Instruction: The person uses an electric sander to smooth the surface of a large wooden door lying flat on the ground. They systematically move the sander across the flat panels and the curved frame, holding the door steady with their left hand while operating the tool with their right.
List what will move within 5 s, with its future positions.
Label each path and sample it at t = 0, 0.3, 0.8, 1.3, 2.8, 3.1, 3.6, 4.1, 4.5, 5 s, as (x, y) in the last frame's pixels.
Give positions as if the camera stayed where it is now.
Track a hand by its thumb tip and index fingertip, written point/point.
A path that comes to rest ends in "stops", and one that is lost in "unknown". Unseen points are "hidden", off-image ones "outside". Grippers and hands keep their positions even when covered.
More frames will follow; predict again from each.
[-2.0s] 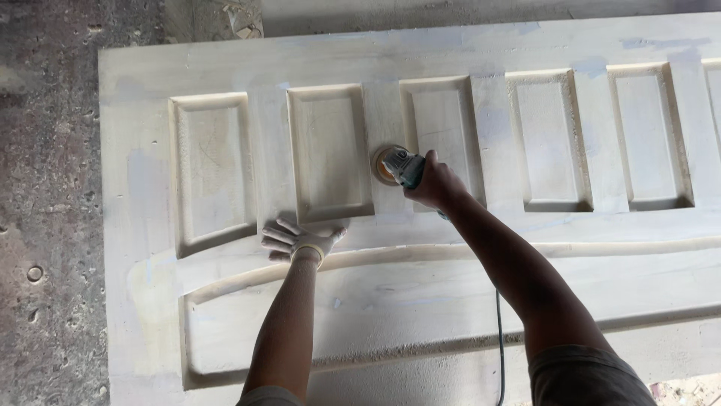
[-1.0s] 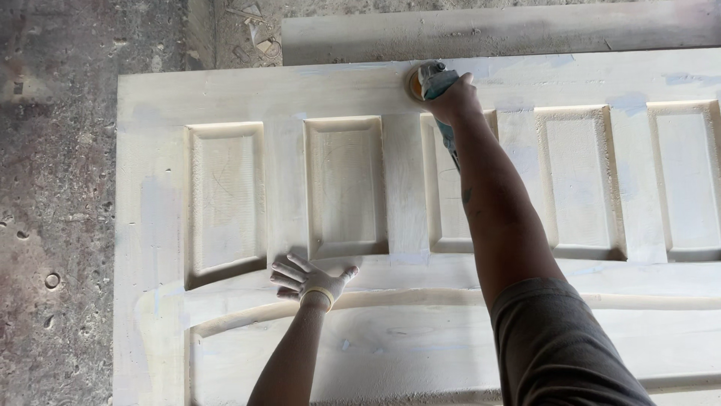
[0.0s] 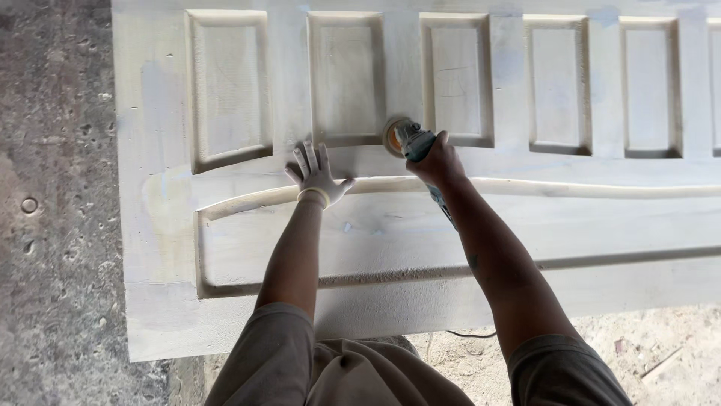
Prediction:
teal corded electric sander: (416, 144) (432, 156) (414, 171) (412, 161) (499, 183) (505, 178) (502, 111) (499, 101) (505, 97) (510, 34)
left hand: (354, 181)/(319, 144) (304, 204)/(278, 167) (266, 229)/(224, 190) (262, 232)/(221, 194) (298, 209)/(255, 186) (372, 177)/(315, 165) (383, 183)/(323, 168) stops
right hand: (411, 164)/(439, 140) (421, 173)/(458, 158) (397, 185)/(441, 173) (400, 175)/(436, 163) (488, 202)/(520, 190) (499, 197)/(528, 177) (498, 133)/(523, 110) (496, 121)/(518, 99) (505, 118)/(527, 92) (504, 57)/(536, 29)

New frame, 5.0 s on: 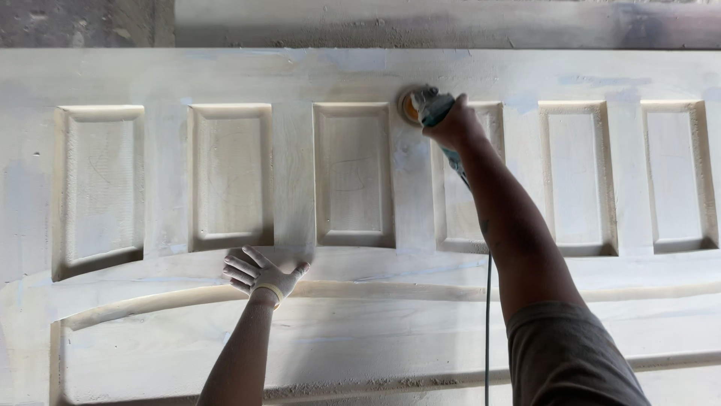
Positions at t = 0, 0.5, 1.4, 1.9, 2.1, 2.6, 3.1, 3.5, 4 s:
teal corded electric sander: (431, 108) (416, 97) (405, 145) (408, 214) (422, 176) (424, 133) (413, 231) (379, 277) (257, 296)
left hand: (307, 264)/(240, 247) (308, 264)/(242, 248) (303, 263)/(237, 248) (296, 265)/(231, 251) (299, 266)/(232, 252) (298, 268)/(231, 255) (285, 265)/(222, 251) (272, 293)/(254, 258) (118, 354)/(78, 331)
right hand: (425, 133)/(461, 102) (412, 118)/(447, 85) (402, 170)/(428, 133) (415, 238)/(429, 202) (424, 204)/(446, 165) (417, 158)/(451, 127) (408, 258)/(438, 231) (366, 300)/(408, 275) (244, 318)/(293, 284)

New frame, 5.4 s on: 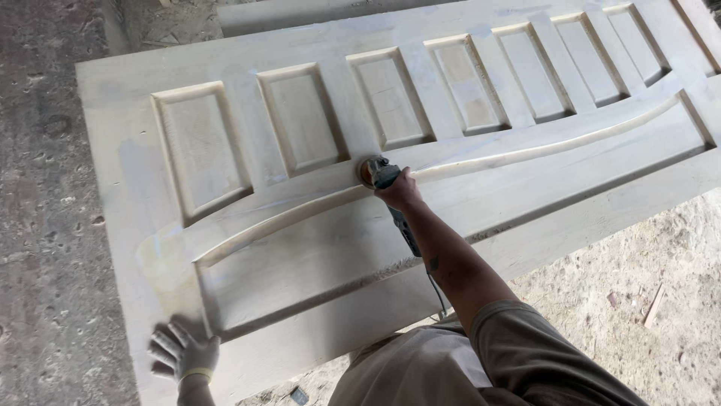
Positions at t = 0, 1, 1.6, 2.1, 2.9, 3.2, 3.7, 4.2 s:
teal corded electric sander: (383, 176) (523, 157) (492, 154) (503, 135) (476, 42) (480, 22) (479, 19) (472, 18)
left hand: (218, 327)/(161, 318) (423, 240)/(376, 232) (433, 227)/(385, 222) (447, 207)/(393, 204) (446, 209)/(395, 206) (447, 207)/(394, 204) stops
right hand: (376, 193)/(405, 173) (517, 169)/(546, 148) (491, 172)/(513, 155) (505, 150)/(518, 131) (477, 60)/(494, 33) (478, 39)/(499, 15) (472, 34)/(497, 15) (464, 36)/(490, 15)

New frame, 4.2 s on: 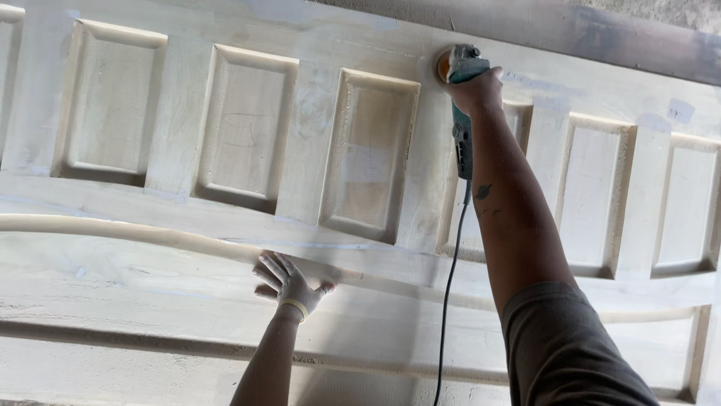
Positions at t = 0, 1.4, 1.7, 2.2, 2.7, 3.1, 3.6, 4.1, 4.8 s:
teal corded electric sander: (465, 69) (448, 208) (458, 159) (420, 263) (357, 212) (361, 175) (369, 181) (380, 179) (361, 115)
right hand: (443, 90)/(494, 74) (441, 234)/(471, 208) (443, 181)/(484, 162) (414, 283)/(441, 255) (356, 239)/(378, 206) (359, 202)/(386, 162) (366, 206)/(389, 167) (379, 205)/(402, 173) (358, 140)/(387, 107)

